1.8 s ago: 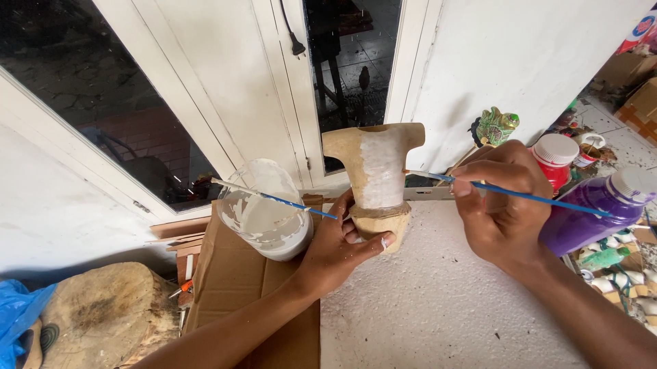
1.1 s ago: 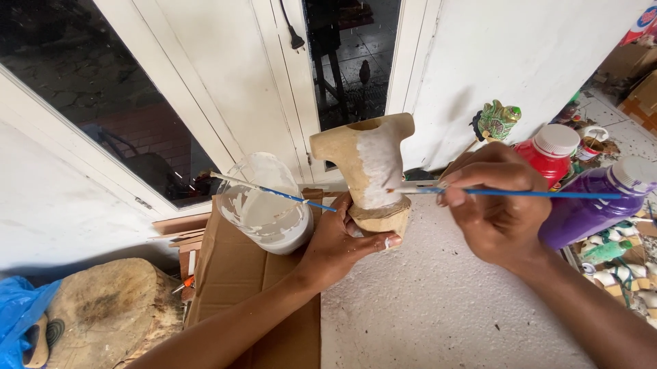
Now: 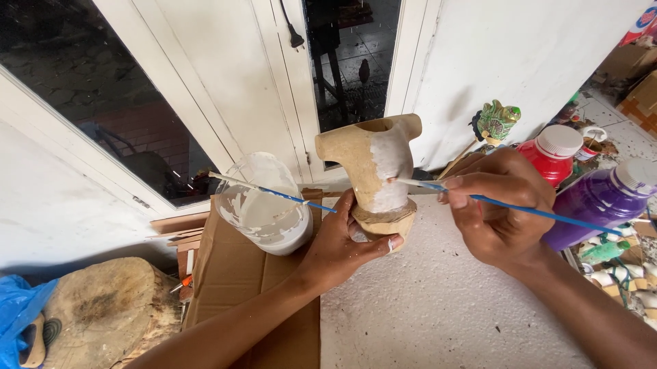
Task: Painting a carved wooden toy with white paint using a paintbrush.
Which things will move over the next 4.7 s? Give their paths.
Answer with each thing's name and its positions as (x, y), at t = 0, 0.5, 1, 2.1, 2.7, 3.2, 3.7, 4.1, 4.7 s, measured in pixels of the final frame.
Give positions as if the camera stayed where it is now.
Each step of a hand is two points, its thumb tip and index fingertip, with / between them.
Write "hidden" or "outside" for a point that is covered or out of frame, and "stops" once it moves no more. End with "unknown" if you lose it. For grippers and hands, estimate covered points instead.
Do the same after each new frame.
blue-handled paintbrush: (503, 204) (521, 187) (518, 157) (503, 183) (472, 240) (481, 201) (502, 205) (491, 199) (502, 195)
left hand: (399, 240)/(382, 195) (393, 235)/(380, 192) (392, 229)/(379, 188) (390, 234)/(373, 187) (395, 233)/(375, 189) (386, 231)/(368, 185) (383, 228)/(369, 186) stops
right hand: (458, 188)/(462, 185) (477, 168)/(475, 168) (482, 154)/(515, 149) (476, 173)/(502, 173) (441, 229)/(434, 217) (445, 187)/(453, 186) (459, 191)/(469, 189) (457, 180)/(458, 183) (467, 183)/(477, 179)

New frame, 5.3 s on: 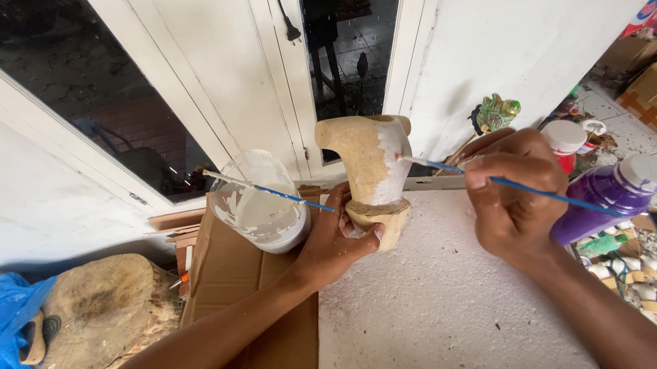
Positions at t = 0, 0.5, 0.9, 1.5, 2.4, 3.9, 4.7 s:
blue-handled paintbrush: (510, 184) (515, 161) (511, 155) (510, 180) (474, 218) (494, 213) (505, 197)
right hand: (480, 164)/(482, 170) (487, 147)/(487, 145) (481, 142)/(478, 139) (482, 162)/(478, 160) (446, 209)/(440, 200) (456, 192)/(459, 191) (465, 179)/(485, 184)

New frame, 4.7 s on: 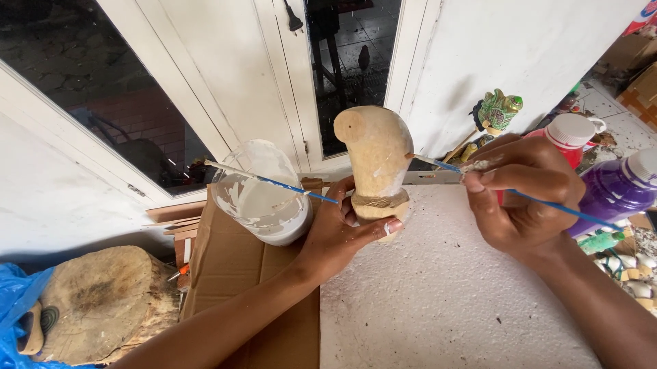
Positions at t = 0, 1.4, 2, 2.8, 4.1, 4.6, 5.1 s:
carved wooden toy torso: (378, 168) (386, 173) (374, 203) (377, 189) (373, 206) (378, 169) (375, 167)
blue-handled paintbrush: (513, 192) (450, 127) (281, 157) (289, 129) (291, 148) (531, 180) (503, 193)
right hand: (472, 173)/(493, 178) (410, 143)/(412, 127) (290, 162)/(276, 162) (278, 140)/(284, 127) (291, 161)/(289, 159) (506, 158)/(539, 169) (476, 191)/(487, 187)

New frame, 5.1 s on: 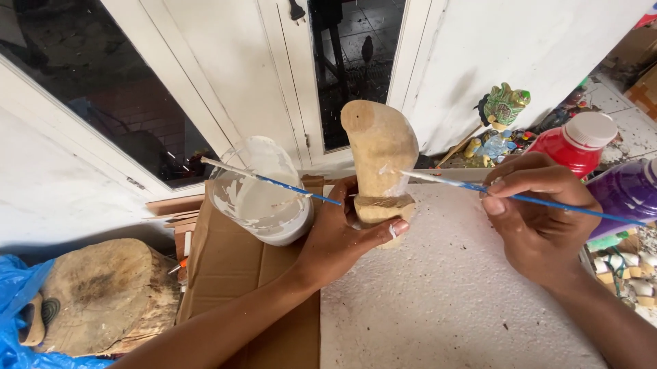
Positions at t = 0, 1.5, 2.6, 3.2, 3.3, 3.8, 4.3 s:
blue-handled paintbrush: (518, 198) (529, 214) (505, 221) (517, 207) (512, 217) (508, 223) (494, 232)
right hand: (490, 195)/(501, 191) (495, 205)/(478, 200) (475, 212)/(463, 205) (487, 190)/(482, 184) (478, 196)/(474, 192) (475, 203)/(473, 200) (467, 222)/(459, 213)

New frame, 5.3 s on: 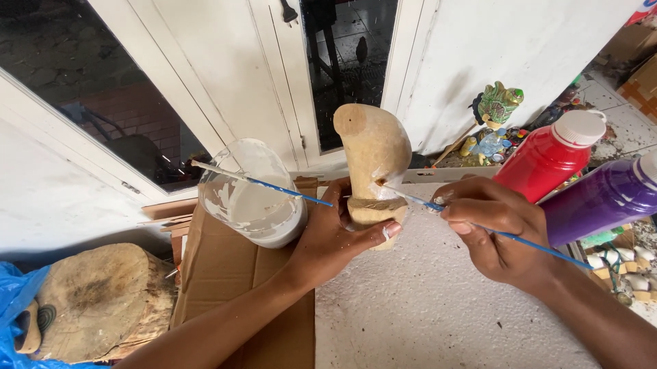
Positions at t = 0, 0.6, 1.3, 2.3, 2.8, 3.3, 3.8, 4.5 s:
blue-handled paintbrush: (488, 228) (493, 228) (496, 209) (505, 189) (498, 185) (521, 190) (502, 201) (496, 215)
right hand: (468, 224)/(451, 210) (464, 219)/(455, 210) (464, 201)/(451, 195) (473, 186)/(461, 184) (471, 184)/(458, 182) (504, 185)/(494, 181) (479, 194)/(467, 189) (475, 213)/(464, 204)

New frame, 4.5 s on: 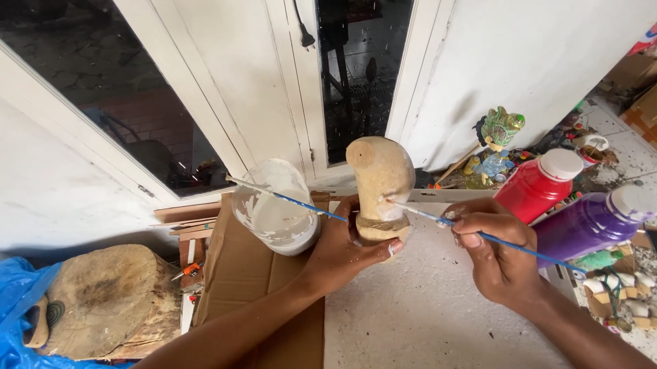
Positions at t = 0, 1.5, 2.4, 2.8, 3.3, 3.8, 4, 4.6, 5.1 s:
blue-handled paintbrush: (487, 236) (481, 231) (477, 215) (497, 217) (489, 225) (498, 231) (478, 243) (505, 231) (495, 238)
right hand: (469, 232)/(460, 224) (470, 229)/(456, 220) (458, 215)/(444, 213) (478, 216)/(467, 216) (471, 220)/(461, 217) (476, 223)/(465, 218) (460, 238)/(450, 229) (477, 219)/(470, 215) (475, 231)/(466, 222)

